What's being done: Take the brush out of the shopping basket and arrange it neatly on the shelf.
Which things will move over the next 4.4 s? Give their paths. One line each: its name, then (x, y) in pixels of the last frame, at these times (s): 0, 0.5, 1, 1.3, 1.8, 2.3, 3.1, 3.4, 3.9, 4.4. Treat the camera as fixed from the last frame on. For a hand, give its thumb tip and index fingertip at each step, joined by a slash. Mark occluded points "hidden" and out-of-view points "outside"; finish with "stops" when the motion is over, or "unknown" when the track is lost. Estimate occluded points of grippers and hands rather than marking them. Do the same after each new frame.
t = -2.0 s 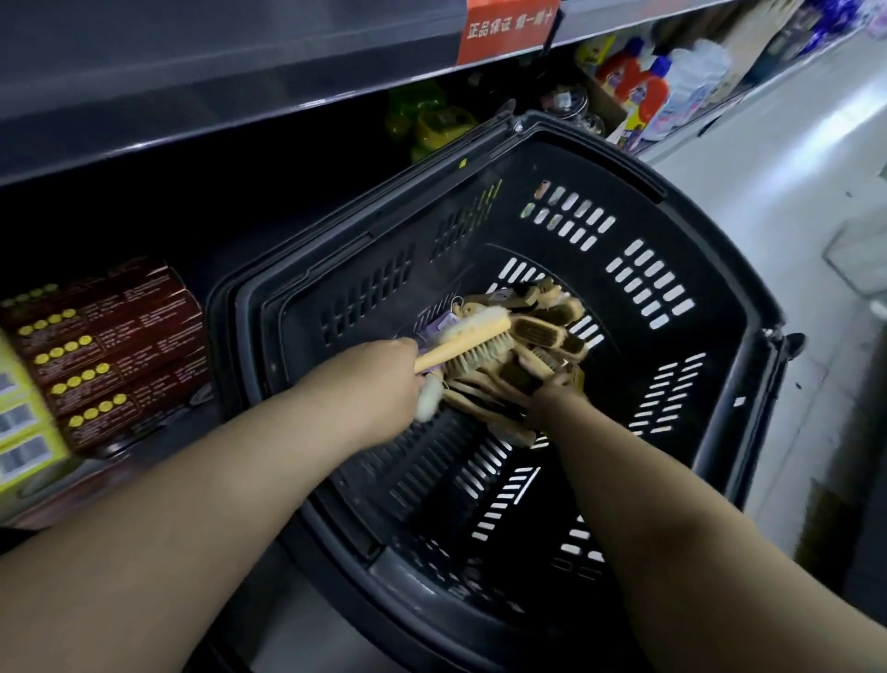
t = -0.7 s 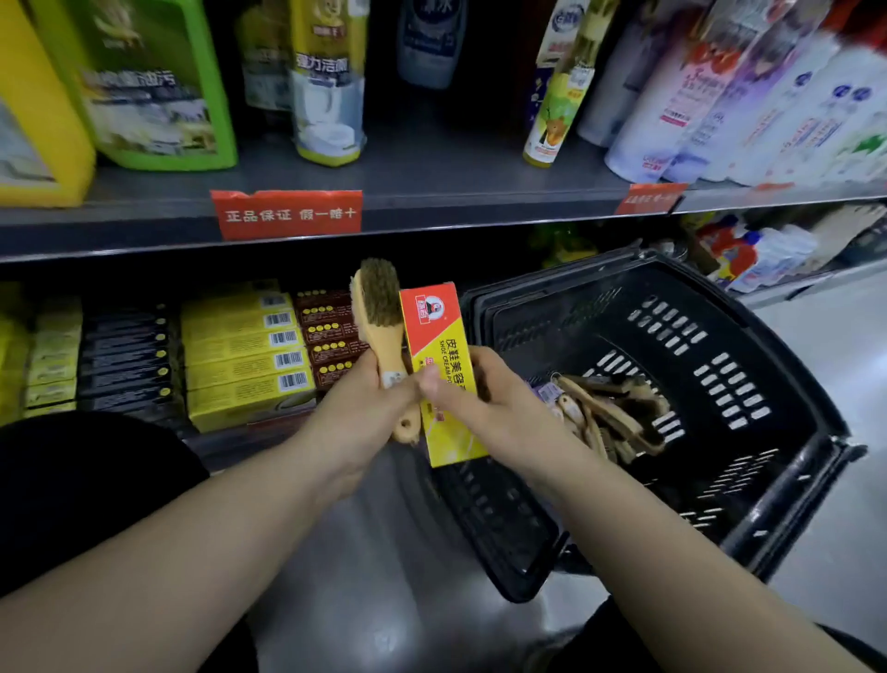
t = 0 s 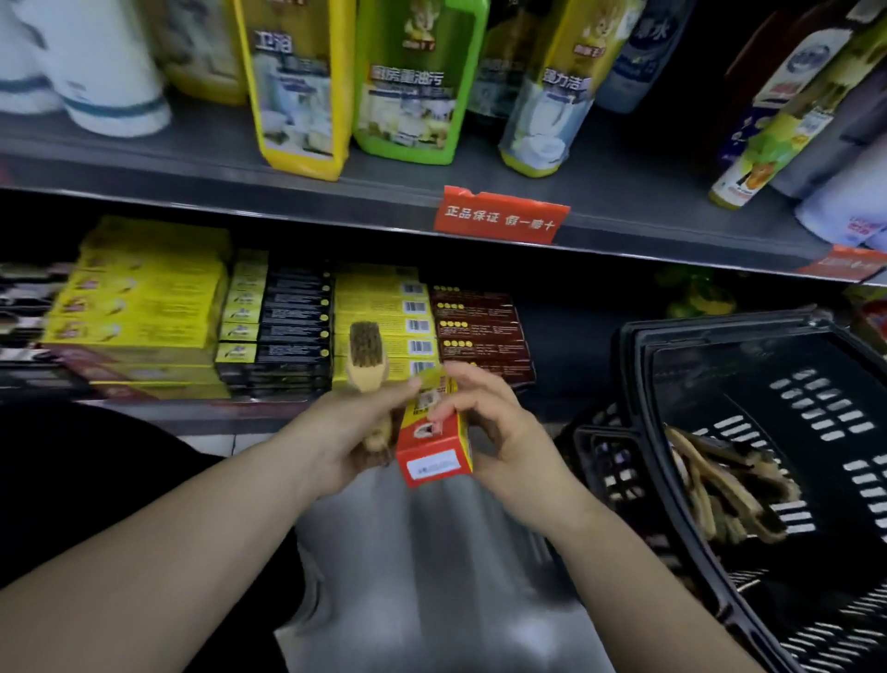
yellow and red shoe polish box: (434, 430) (373, 385) (378, 371) (381, 375) (408, 345) (348, 340) (134, 314) stops
double-sided wooden shoe brush: (367, 377) (286, 353) (268, 337) (281, 341) (284, 334) (192, 345) (92, 386) (105, 387) (241, 354) (487, 365)
left hand: (424, 384)/(416, 400) (363, 379)/(336, 376) (331, 359)/(307, 363) (338, 355)/(319, 363) (358, 364)/(318, 359) (236, 340)/(245, 356) (170, 374)/(170, 380) (161, 373)/(169, 378) (279, 363)/(288, 363) (514, 403)/(524, 395)
right hand: (432, 460)/(428, 415) (381, 390)/(378, 379) (341, 366)/(362, 332) (369, 355)/(367, 350) (445, 338)/(454, 302) (343, 350)/(342, 314) (134, 323)/(139, 281) (137, 320)/(145, 276) (251, 301)/(262, 301) (568, 371)/(558, 350)

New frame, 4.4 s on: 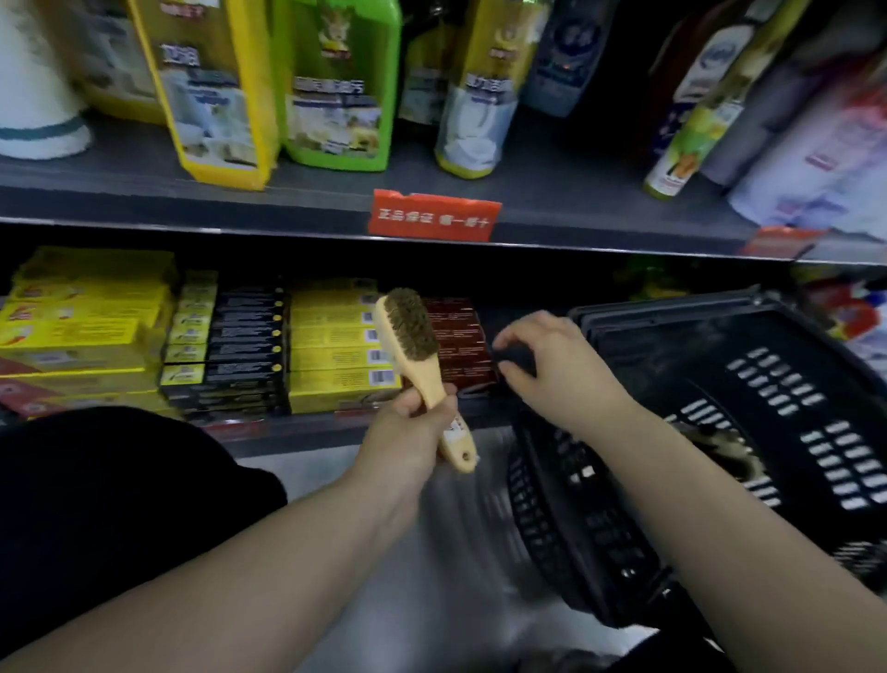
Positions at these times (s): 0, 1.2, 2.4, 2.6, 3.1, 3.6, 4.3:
double-sided wooden shoe brush: (420, 364) (693, 354) (676, 372) (688, 375) (696, 382) (690, 375) (690, 354)
double-sided wooden shoe brush: hidden hidden (608, 500) (666, 459) (719, 407) (704, 404) (713, 377)
double-sided wooden shoe brush: hidden hidden hidden hidden hidden (698, 463) (725, 472)
left hand: (449, 398)/(459, 390) (671, 383)/(688, 391) (655, 397)/(671, 401) (674, 397)/(681, 405) (705, 415)/(708, 420) (696, 429)/(690, 413) (706, 403)/(705, 402)
right hand: (502, 363)/(492, 343) (659, 488)/(660, 512) (603, 519)/(591, 498) (680, 479)/(649, 457) (760, 379)/(738, 385) (679, 463)/(677, 476) (769, 463)/(725, 450)

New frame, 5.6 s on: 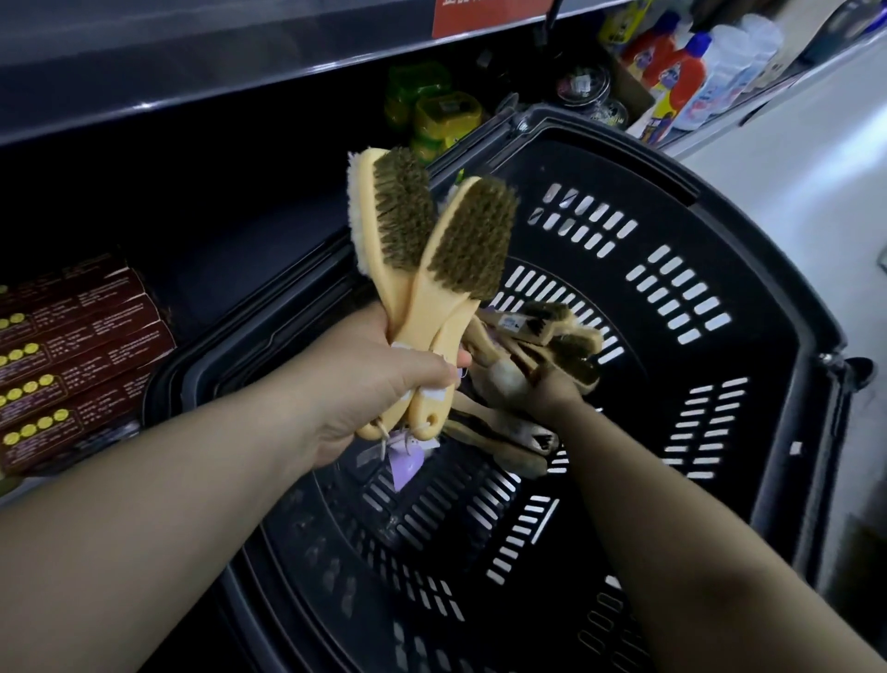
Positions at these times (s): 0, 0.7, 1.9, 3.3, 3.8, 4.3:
double-sided wooden shoe brush: (394, 257) (420, 273) (376, 266) (445, 249) (379, 241) outside
double-sided wooden shoe brush: (446, 284) (480, 309) (418, 286) (539, 296) (523, 288) (154, 338)
double-sided wooden shoe brush: (499, 364) (535, 337) (479, 321) (490, 292) (450, 284) (58, 362)
small wooden brush with black bristles: hidden hidden hidden hidden (595, 341) (288, 350)
left hand: (454, 376)/(459, 335) (478, 398)/(485, 368) (505, 377)/(492, 356) (513, 368)/(498, 335) (500, 398)/(479, 348) (200, 480)/(194, 435)
right hand: (511, 389)/(519, 377) (567, 236)/(559, 309) (497, 378)/(469, 321) (543, 424)/(559, 403) (677, 281)/(635, 250) (277, 209)/(276, 220)

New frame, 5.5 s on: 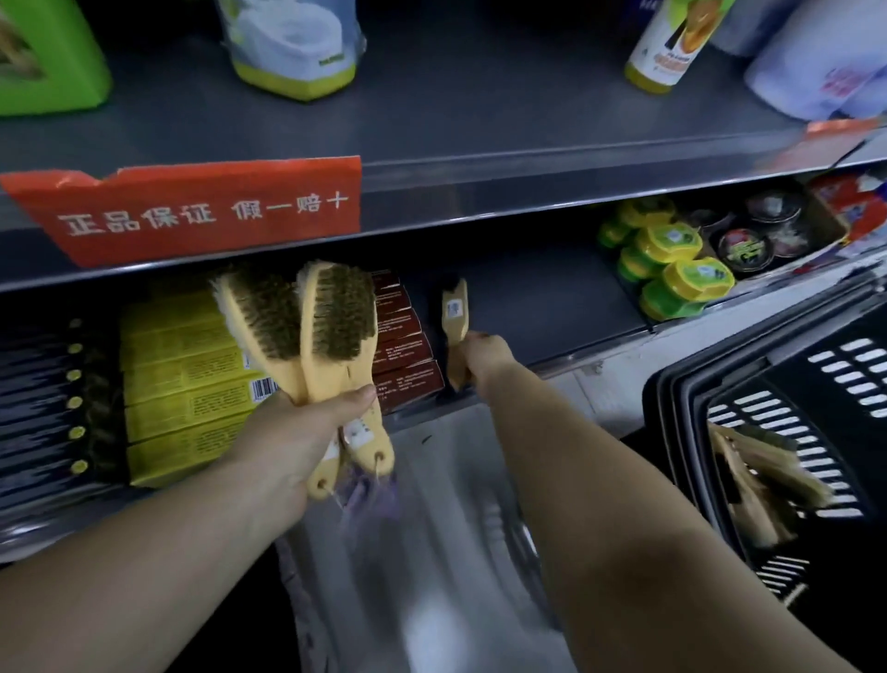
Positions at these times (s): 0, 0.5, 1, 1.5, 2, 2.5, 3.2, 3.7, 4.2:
double-sided wooden shoe brush: (277, 350) (300, 342) (341, 322) (361, 315) (356, 307) (399, 302) (394, 304) (414, 310) (426, 309)
double-sided wooden shoe brush: hidden hidden (429, 332) (480, 308) (459, 323) stops
double-sided wooden shoe brush: (366, 364) (382, 358) (419, 350) (418, 346) (416, 342) (455, 339) (481, 325) (485, 319) (485, 319)
double-sided wooden shoe brush: (334, 358) (350, 355) (387, 333) (407, 330) (400, 319) (435, 323) (435, 323) (462, 326) (504, 318)
small wooden brush with black bristles: (455, 330) (430, 327) (431, 319) stops
left hand: (382, 387)/(360, 386) (393, 386)/(379, 380) (438, 374)/(430, 368) (439, 374)/(420, 362) (440, 355)/(411, 349) (469, 357)/(461, 342) (454, 324)/(441, 335) (448, 321)/(459, 335) (439, 323)/(453, 321)
right hand: (459, 351)/(456, 344) (435, 354)/(439, 343) (423, 354)/(417, 363) (485, 331)/(482, 329) (478, 337)/(474, 336) (445, 382)/(437, 365) (486, 348)/(486, 344) (452, 358)/(445, 368) (510, 343)/(506, 352)

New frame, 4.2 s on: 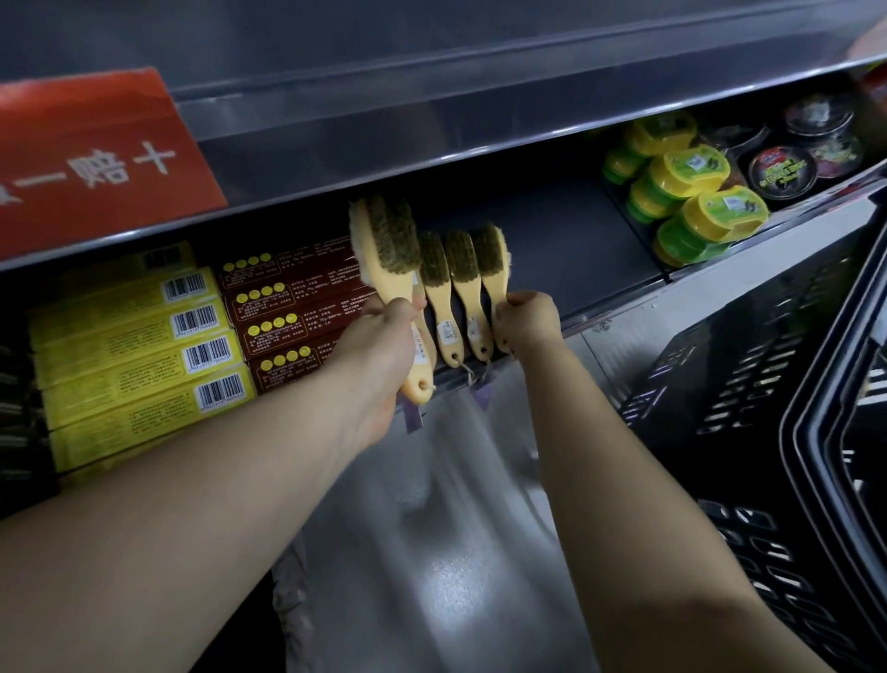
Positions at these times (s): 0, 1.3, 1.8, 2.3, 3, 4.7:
double-sided wooden shoe brush: (395, 284) (524, 271) (531, 269) stops
wooden brush with white fleece pad: hidden hidden hidden hidden (714, 439) outside
left hand: (409, 304)/(427, 298) (473, 336)/(490, 338) (619, 352)/(679, 375) outside outside outside/(882, 441)
right hand: (504, 310)/(499, 322) (531, 298)/(538, 313) (658, 208)/(652, 188) (872, 410)/(854, 417) (754, 471)/(746, 453) (699, 468)/(691, 463)

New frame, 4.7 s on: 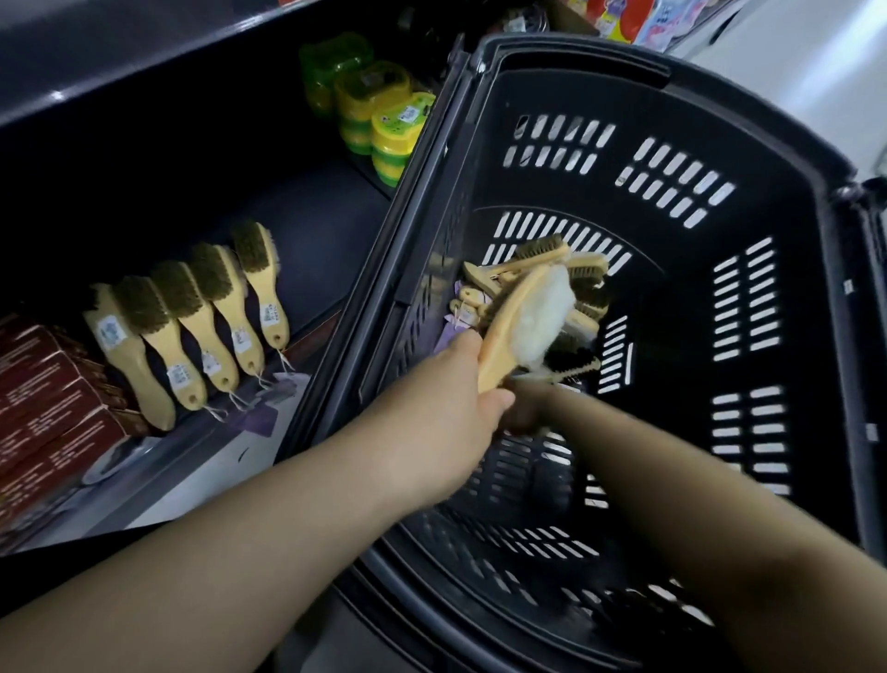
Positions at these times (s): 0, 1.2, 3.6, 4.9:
wooden brush with white fleece pad: (516, 333) (451, 285) (455, 306) outside
double-sided wooden shoe brush: hidden (498, 293) (500, 296) outside
long wooden brush with black bristles: hidden hidden (541, 337) outside
small wooden brush with black bristles: hidden (525, 377) (550, 399) (98, 381)
left hand: (513, 380)/(499, 370) (480, 355)/(462, 328) (518, 401)/(508, 356) (19, 525)/(31, 424)
right hand: (497, 414)/(501, 408) (518, 334)/(531, 309) (550, 393)/(552, 388) (137, 393)/(57, 388)

